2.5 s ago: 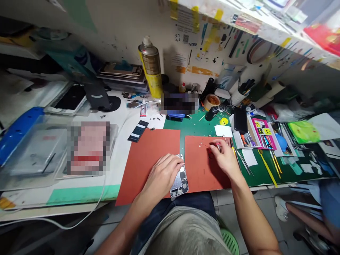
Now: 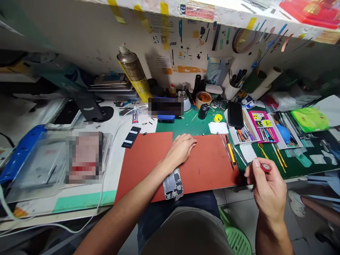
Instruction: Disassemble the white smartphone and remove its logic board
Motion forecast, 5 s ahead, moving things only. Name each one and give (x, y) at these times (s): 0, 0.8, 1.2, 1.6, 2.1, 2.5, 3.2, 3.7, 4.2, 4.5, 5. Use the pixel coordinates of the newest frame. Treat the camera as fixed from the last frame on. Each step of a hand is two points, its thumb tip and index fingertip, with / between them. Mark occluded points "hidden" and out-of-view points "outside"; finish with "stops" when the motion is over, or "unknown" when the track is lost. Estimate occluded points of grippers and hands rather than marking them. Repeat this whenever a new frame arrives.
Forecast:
silver precision screwdriver with red cap: (259, 166) (202, 164) (163, 162) (160, 163) (160, 163) (160, 164) (157, 163) (158, 166) (154, 168) stops
left hand: (194, 143)/(197, 145) (160, 188)/(165, 181) (162, 189)/(166, 183) (162, 189)/(166, 185) (162, 190)/(165, 183) (163, 190)/(165, 183) (163, 190)/(163, 187) stops
right hand: (255, 163)/(250, 165) (196, 164)/(204, 158) (160, 165)/(161, 161) (159, 165)/(159, 161) (158, 164)/(158, 161) (158, 164)/(158, 160) (157, 165)/(157, 164) (155, 165)/(157, 167) (151, 171)/(155, 169) stops

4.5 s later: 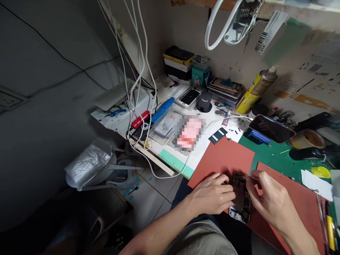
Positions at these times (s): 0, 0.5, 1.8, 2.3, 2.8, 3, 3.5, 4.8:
silver precision screwdriver with red cap: (252, 179) (253, 178) (283, 197) (332, 234) outside outside outside (302, 221)
left hand: (236, 206)/(230, 198) (236, 204)/(231, 198) (252, 188)/(253, 191) (274, 176)/(269, 178) (279, 175)/(271, 178) (279, 175)/(273, 179) (275, 176)/(276, 177) (233, 191)/(236, 188)
right hand: (248, 180)/(250, 181) (247, 179)/(249, 181) (285, 193)/(292, 197) (326, 226)/(335, 237) outside outside outside (250, 181)/(244, 180)

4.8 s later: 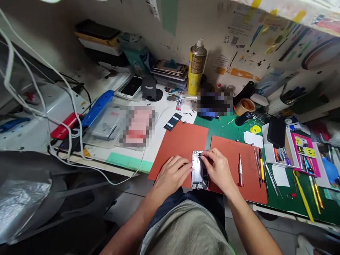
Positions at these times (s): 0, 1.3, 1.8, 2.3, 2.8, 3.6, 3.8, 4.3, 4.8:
silver precision screwdriver with red cap: (240, 170) (240, 170) (240, 170) (240, 170) (239, 169) (247, 163) (246, 156) (198, 154) (197, 154)
tiny silver metal bracket: (201, 154) (230, 143) stops
right hand: (202, 156)/(198, 157) (232, 144)/(231, 147) (236, 143)/(230, 146) (234, 144)/(228, 144) (240, 165)/(244, 173) (245, 160)/(244, 162) (242, 155)/(237, 159) (199, 155)/(197, 158) (199, 154)/(197, 158)

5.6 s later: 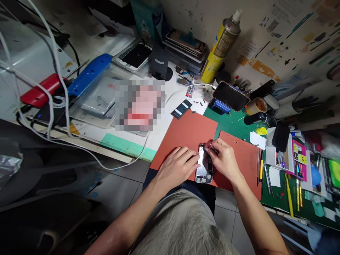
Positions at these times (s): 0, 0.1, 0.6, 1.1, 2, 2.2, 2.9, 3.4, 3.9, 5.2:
silver precision screwdriver with red cap: (210, 147) (209, 149) (205, 151) (206, 148) (237, 153) (230, 150) (220, 146) (216, 146) stops
right hand: (208, 147)/(207, 152) (208, 148)/(204, 152) (206, 151)/(200, 149) (204, 146)/(200, 148) (235, 150)/(234, 149) (228, 148)/(238, 142) (216, 146)/(221, 137) (212, 146)/(213, 140) (211, 144)/(212, 144) (212, 144)/(212, 147)

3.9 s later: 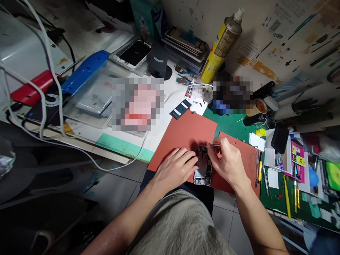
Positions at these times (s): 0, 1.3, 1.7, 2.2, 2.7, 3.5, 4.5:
silver precision screwdriver with red cap: (215, 147) (215, 147) (215, 144) (210, 145) (215, 145) (216, 147) (253, 156)
left hand: (197, 166)/(198, 160) (198, 166)/(198, 160) (198, 167)/(198, 160) (196, 163)/(199, 159) (196, 165)/(197, 160) (197, 166)/(198, 160) (225, 145)/(222, 147)
right hand: (210, 146)/(211, 146) (212, 146)/(212, 149) (211, 145)/(213, 149) (211, 145)/(210, 149) (214, 146)/(215, 149) (212, 148)/(214, 147) (256, 153)/(260, 157)

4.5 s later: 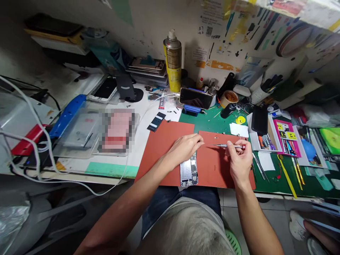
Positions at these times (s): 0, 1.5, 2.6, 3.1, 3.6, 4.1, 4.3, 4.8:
silver precision screwdriver with red cap: (228, 146) (196, 148) (184, 146) (186, 147) (186, 147) (189, 146) (197, 145) (211, 150)
left hand: (202, 143)/(202, 145) (182, 159)/(177, 160) (180, 161)/(177, 161) (180, 161)/(177, 160) (179, 160)/(177, 160) (182, 161)/(177, 160) (183, 160)/(177, 160) (189, 154)/(192, 158)
right hand: (228, 142)/(236, 145) (193, 147)/(196, 148) (183, 146)/(186, 151) (184, 147)/(186, 150) (185, 147)/(187, 149) (185, 148)/(188, 150) (193, 146)/(198, 145) (211, 146)/(219, 147)

